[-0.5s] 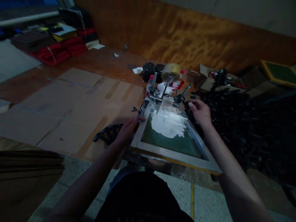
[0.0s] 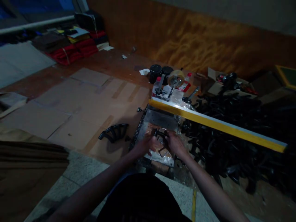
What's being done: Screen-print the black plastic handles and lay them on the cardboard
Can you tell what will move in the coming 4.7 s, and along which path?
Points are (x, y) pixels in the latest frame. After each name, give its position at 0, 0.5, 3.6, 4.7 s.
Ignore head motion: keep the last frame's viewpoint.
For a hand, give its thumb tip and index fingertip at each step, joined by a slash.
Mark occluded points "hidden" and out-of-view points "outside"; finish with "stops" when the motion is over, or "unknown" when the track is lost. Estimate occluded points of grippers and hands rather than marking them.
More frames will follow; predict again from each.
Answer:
aluminium printing screen with yellow edge: (190, 115) (190, 115) (190, 115) (164, 138)
small ink squeegee: (177, 97) (177, 97) (177, 97) (165, 129)
black plastic handle: (124, 129) (119, 130) (130, 84) (130, 84)
black plastic handle: (118, 131) (113, 132) (126, 83) (126, 83)
black plastic handle: (112, 133) (106, 136) (122, 82) (122, 82)
black plastic handle: (105, 136) (95, 142) (118, 82) (118, 82)
black plastic handle: (160, 134) (123, 127) (114, 80) (114, 80)
left hand: (156, 133)/(157, 136) (103, 143)/(106, 143) (133, 120)/(132, 118) (146, 134)/(146, 129)
right hand: (165, 138)/(164, 135) (120, 135)/(123, 133) (185, 150)/(183, 147) (166, 133)/(163, 132)

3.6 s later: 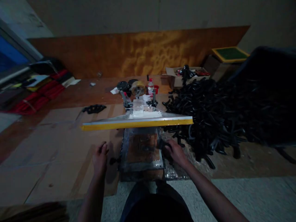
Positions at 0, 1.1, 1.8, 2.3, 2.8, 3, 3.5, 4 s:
aluminium printing screen with yellow edge: (140, 120) (148, 144) (148, 145) (152, 117) (149, 118) (149, 118) (151, 124) (148, 144)
small ink squeegee: (138, 106) (140, 136) (138, 133) (138, 107) (138, 107) (138, 107) (138, 107) (138, 127)
black plastic handle: (163, 144) hidden hidden (143, 143) (115, 151) (105, 154) (104, 155) (102, 156)
black plastic handle: hidden hidden hidden hidden hidden (176, 135) (144, 142) hidden
left hand: (106, 142)/(106, 140) (127, 148)/(128, 143) (126, 147)/(126, 142) (111, 122)/(119, 120) unknown
right hand: (167, 146)/(165, 144) (144, 139)/(142, 139) (140, 138)/(136, 132) (152, 137)/(155, 136) (169, 142)/(166, 142) (177, 141)/(172, 140) (148, 143)/(145, 142) (142, 131)/(140, 125)

